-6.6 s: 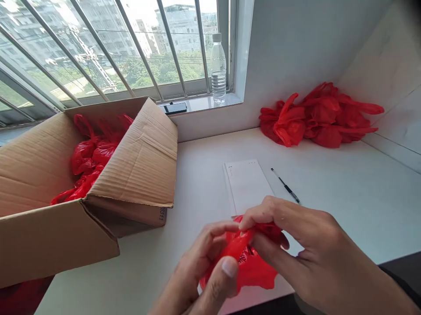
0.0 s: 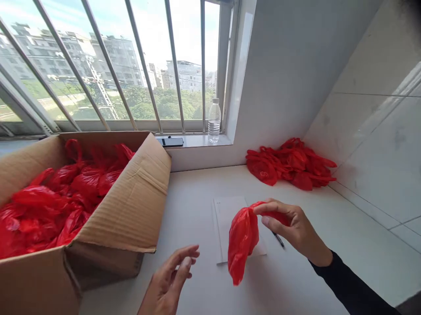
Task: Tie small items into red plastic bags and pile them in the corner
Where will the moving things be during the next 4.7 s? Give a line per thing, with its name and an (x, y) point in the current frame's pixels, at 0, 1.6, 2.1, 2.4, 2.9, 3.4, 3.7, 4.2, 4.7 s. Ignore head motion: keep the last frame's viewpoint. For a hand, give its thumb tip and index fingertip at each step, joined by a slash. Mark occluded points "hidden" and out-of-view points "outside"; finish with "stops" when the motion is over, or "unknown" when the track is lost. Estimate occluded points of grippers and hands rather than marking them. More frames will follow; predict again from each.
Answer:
red plastic bag: hidden (221, 293) (223, 304) (223, 304) (219, 289) (219, 285) (218, 289) (213, 293) (215, 305)
left hand: (193, 261)/(202, 249) (184, 310)/outside (150, 296)/(190, 268) (152, 302)/(184, 268) outside (197, 305)/(203, 308) (202, 309)/(201, 277) (186, 296)/(194, 286) (201, 305)/(206, 297)

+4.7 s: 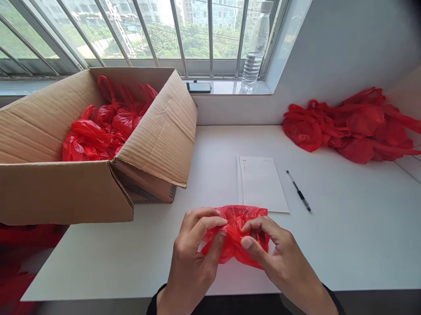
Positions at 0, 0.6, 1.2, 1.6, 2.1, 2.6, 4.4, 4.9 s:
red plastic bag: (236, 233) (235, 236) (239, 231) (244, 225) (259, 229) (232, 247) (261, 264) (268, 264)
left hand: (221, 229)/(227, 225) (213, 235)/(223, 228) (208, 228)/(214, 230) (211, 236)/(204, 207) (157, 220)/(175, 233) (215, 237)/(204, 221) (244, 229)/(248, 221) (239, 230)/(240, 223)
right hand: (243, 236)/(245, 242) (244, 236)/(245, 242) (261, 220)/(257, 220) (294, 215)/(294, 208) (364, 222)/(408, 212) (266, 268)/(251, 245) unknown

